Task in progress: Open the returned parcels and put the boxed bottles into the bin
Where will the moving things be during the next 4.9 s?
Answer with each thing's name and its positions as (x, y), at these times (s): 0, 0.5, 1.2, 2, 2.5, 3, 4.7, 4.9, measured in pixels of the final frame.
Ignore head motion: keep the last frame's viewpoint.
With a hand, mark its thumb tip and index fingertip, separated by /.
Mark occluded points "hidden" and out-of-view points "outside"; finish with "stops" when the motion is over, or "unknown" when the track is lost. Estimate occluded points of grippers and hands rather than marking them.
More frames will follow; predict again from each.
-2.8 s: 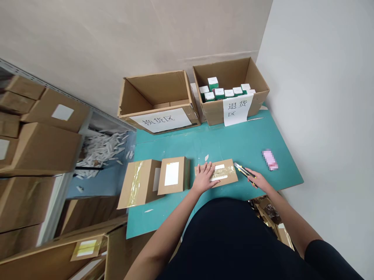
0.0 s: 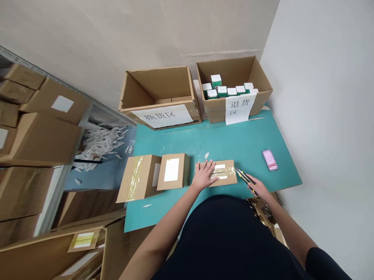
long cardboard parcel with yellow tape and white labels: (217, 173) (217, 174) (217, 174) (217, 175) (217, 174) (217, 175) (217, 159) (218, 164)
black and yellow utility knife: (246, 179) (246, 177) (248, 180) (255, 180) (254, 165) stops
right hand: (247, 183)/(246, 174) (247, 182)/(246, 173) (250, 186)/(247, 176) (257, 187)/(256, 177) (254, 168)/(255, 165) (244, 165)/(244, 163) (232, 166)/(232, 154) (235, 171)/(233, 161)

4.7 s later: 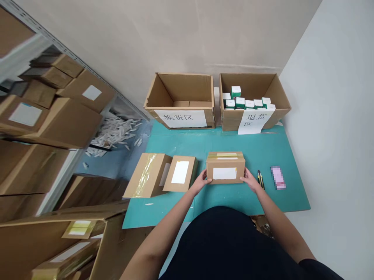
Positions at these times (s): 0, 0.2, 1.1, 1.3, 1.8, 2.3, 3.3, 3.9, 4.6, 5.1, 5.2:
long cardboard parcel with yellow tape and white labels: (226, 168) (226, 173) (226, 180) stops
black and yellow utility knife: (261, 180) (261, 180) (261, 180) (259, 179) (226, 178) (222, 181) (224, 181) (223, 181) (224, 180) (227, 180) (229, 180)
left hand: (212, 180)/(210, 167) (211, 187)/(211, 175) (210, 184)/(210, 179) stops
right hand: (240, 178)/(241, 165) (243, 183)/(241, 172) (259, 186)/(263, 183) (256, 182)/(258, 180) (234, 182)/(226, 174) (229, 182)/(219, 178) (234, 181)/(222, 179) (231, 181)/(220, 179) (233, 180)/(221, 178) (239, 179)/(226, 178) (240, 180)/(227, 179)

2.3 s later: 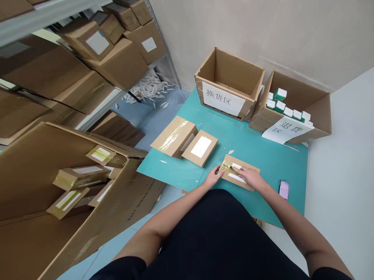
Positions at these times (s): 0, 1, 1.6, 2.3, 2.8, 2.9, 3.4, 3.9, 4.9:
black and yellow utility knife: (236, 171) (237, 173) (237, 172) (239, 172) (240, 173) (241, 174) (261, 183) (268, 189) (265, 191)
left hand: (225, 171)/(224, 165) (224, 170)/(223, 165) (224, 171)/(223, 165) (224, 171)/(222, 166) (224, 171)/(223, 165) (224, 171)/(223, 165) (224, 171)/(222, 165) (224, 171)/(223, 166) (229, 182)/(236, 170)
right hand: (239, 175)/(232, 168) (244, 177)/(233, 170) (242, 176)/(232, 169) (245, 175)/(233, 169) (249, 177)/(237, 171) (251, 179)/(238, 172) (270, 188)/(256, 180) (282, 195)/(264, 186) (262, 194)/(263, 185)

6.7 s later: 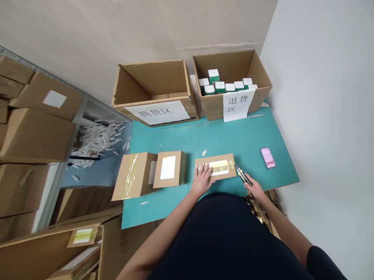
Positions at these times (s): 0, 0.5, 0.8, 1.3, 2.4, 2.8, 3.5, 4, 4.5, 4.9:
black and yellow utility knife: (244, 177) (248, 180) (247, 177) (232, 149) (234, 154) (242, 163) (243, 171) (244, 172) (245, 176) (246, 179)
left hand: (214, 180)/(213, 167) (214, 179)/(213, 167) (212, 170)/(211, 160) (211, 176)/(209, 172) (203, 176)/(196, 164) (211, 185)/(210, 170) stops
right hand: (244, 184)/(244, 173) (248, 185)/(248, 175) (246, 176)/(245, 177) (230, 152)/(230, 152) (233, 156)/(234, 157) (241, 168)/(242, 165) (242, 175)/(242, 167) (243, 175)/(242, 167) (245, 180)/(243, 171) (248, 184)/(244, 174)

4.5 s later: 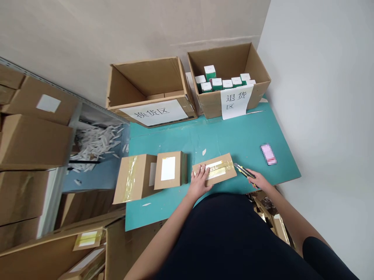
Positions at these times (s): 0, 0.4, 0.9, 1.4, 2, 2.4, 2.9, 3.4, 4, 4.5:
black and yellow utility knife: (246, 173) (247, 176) (250, 172) (245, 171) (246, 174) (246, 176) (245, 180) (247, 186) (244, 171) (245, 175)
right hand: (246, 178)/(244, 169) (249, 181)/(245, 172) (251, 177)/(249, 169) (245, 175)/(243, 166) (247, 179)/(245, 169) (248, 182)/(244, 172) (246, 186)/(244, 176) (247, 191)/(245, 181) (244, 177)/(243, 168) (246, 180)/(244, 171)

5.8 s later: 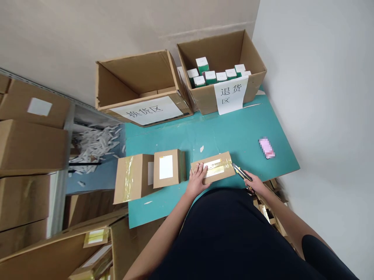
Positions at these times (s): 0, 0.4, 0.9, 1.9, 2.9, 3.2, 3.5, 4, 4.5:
black and yellow utility knife: (243, 174) (245, 173) (246, 178) (252, 149) (245, 155) stops
right hand: (244, 180)/(242, 171) (246, 179)/(244, 170) (247, 185)/(245, 174) (251, 154)/(253, 152) (220, 169)/(215, 160) (220, 166)/(214, 160) (221, 163)/(214, 159) (220, 160)/(216, 160) (214, 156)/(210, 156)

